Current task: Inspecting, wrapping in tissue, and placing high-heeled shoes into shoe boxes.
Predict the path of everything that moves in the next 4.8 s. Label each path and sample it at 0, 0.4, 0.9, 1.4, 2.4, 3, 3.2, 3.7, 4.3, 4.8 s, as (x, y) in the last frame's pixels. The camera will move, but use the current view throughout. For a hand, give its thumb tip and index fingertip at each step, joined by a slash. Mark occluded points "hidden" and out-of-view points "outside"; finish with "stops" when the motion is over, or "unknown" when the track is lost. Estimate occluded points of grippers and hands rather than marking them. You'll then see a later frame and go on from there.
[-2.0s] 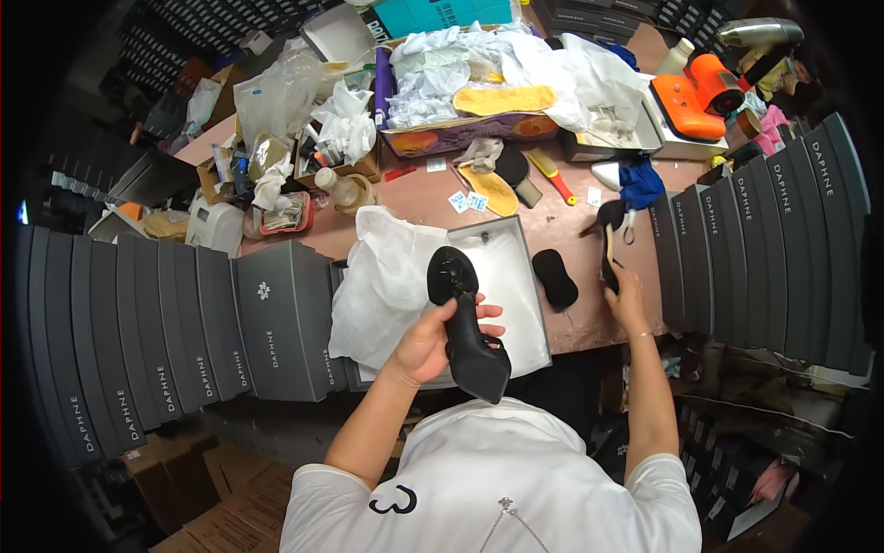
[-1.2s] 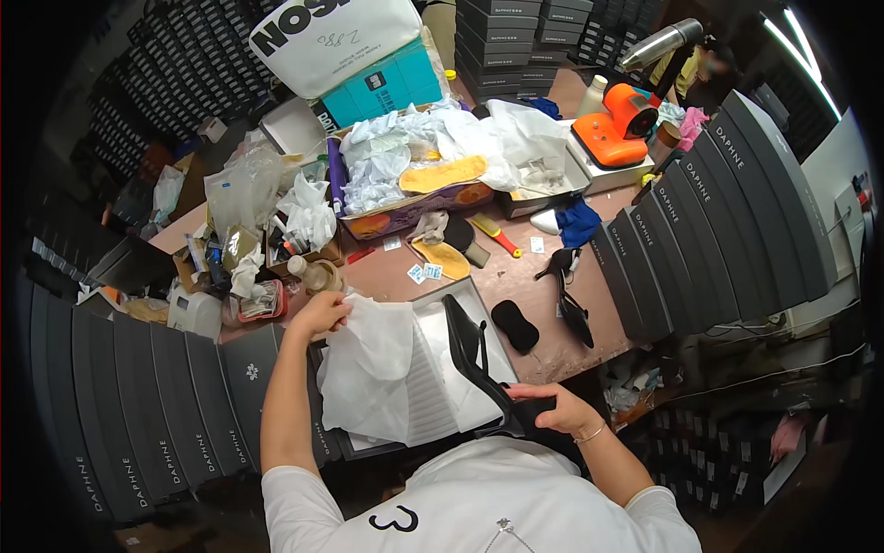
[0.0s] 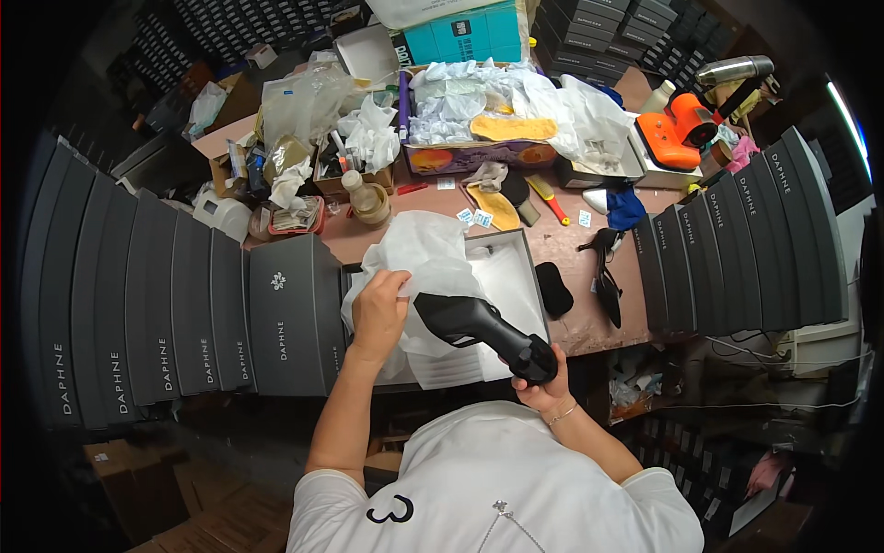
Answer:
black high-heeled shoe: (483, 332) (503, 329) (489, 286) (412, 262) (605, 339) (613, 333) (600, 348) (483, 317) hidden hidden
white translucent shoe bag: (421, 276) (443, 273) (493, 287) (432, 276) (601, 336) (608, 329) (591, 348) (484, 314) hidden hidden
white ribbed foam sheet: (483, 315) (483, 315) (483, 315) (483, 315) (474, 333) (472, 323) (521, 302) (509, 295) (518, 288) (531, 297)
left hand: (403, 289)/(407, 268) (464, 299)/(471, 275) (544, 395)/(565, 373) (415, 301)/(427, 290) (473, 298)/(471, 288) (501, 274)/(494, 272) (570, 236)/(562, 240) (507, 364)/(504, 365) (474, 353)/(473, 344) (519, 313)/(514, 306)
right hand: (557, 340)/(512, 339) (561, 329)/(518, 328) (499, 303)/(494, 281) (484, 311)/(462, 298) (595, 359)/(592, 345) (598, 361)/(592, 341) (577, 373)/(556, 352) (489, 343)/(488, 332) (500, 329)/(505, 303) (602, 307)/(616, 286)

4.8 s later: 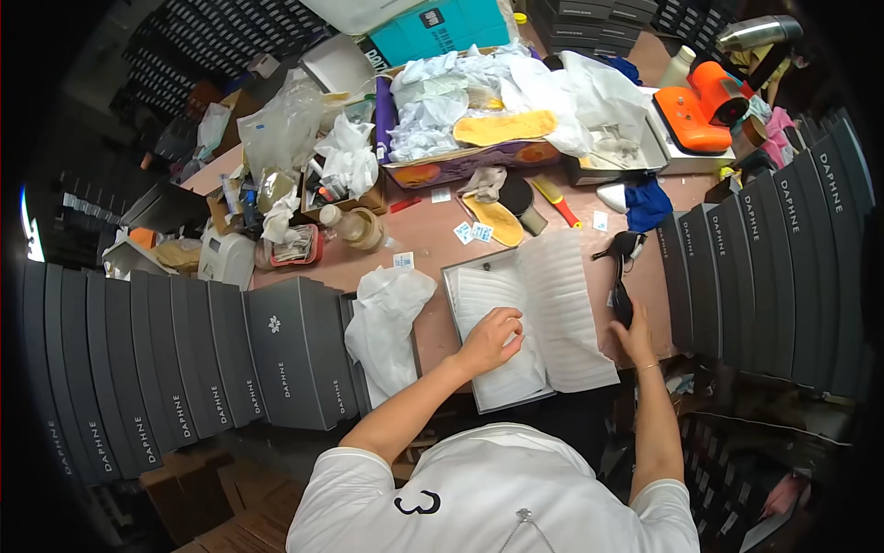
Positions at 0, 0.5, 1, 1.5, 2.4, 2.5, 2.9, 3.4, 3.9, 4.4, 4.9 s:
black high-heeled shoe: (622, 279) (448, 336) (488, 351) (443, 398) (440, 359) (444, 358) (450, 359) (422, 337) (367, 356) (494, 308) (500, 316)
white translucent shoe bag: (387, 329) (387, 329) (388, 335) (366, 318) (354, 342) (346, 337) (347, 355) (412, 355) (379, 363) (491, 310) (499, 317)
white ribbed foam sheet: (536, 318) (527, 317) (527, 317) (527, 317) (527, 317) (527, 317) (527, 317) (527, 317) (527, 317) (527, 317) (556, 314)
left hand: (520, 339)/(517, 330) (460, 385)/(463, 350) (395, 272)/(383, 266) (361, 339)/(348, 337) (354, 367)/(349, 356) (357, 361)/(353, 351) (379, 369)/(377, 356) (459, 449)/(461, 440) (359, 387)/(345, 362) (512, 322)/(489, 301) (499, 333)/(482, 311)
right hand: (620, 319)/(636, 294) (509, 398)/(500, 340) (534, 397)/(520, 381) (513, 412)/(477, 405) (493, 348)/(456, 361) (504, 348)/(465, 362) (501, 348)/(465, 359) (419, 369)/(405, 360) (425, 438)/(408, 417) (504, 352)/(524, 315) (576, 386)/(571, 379)

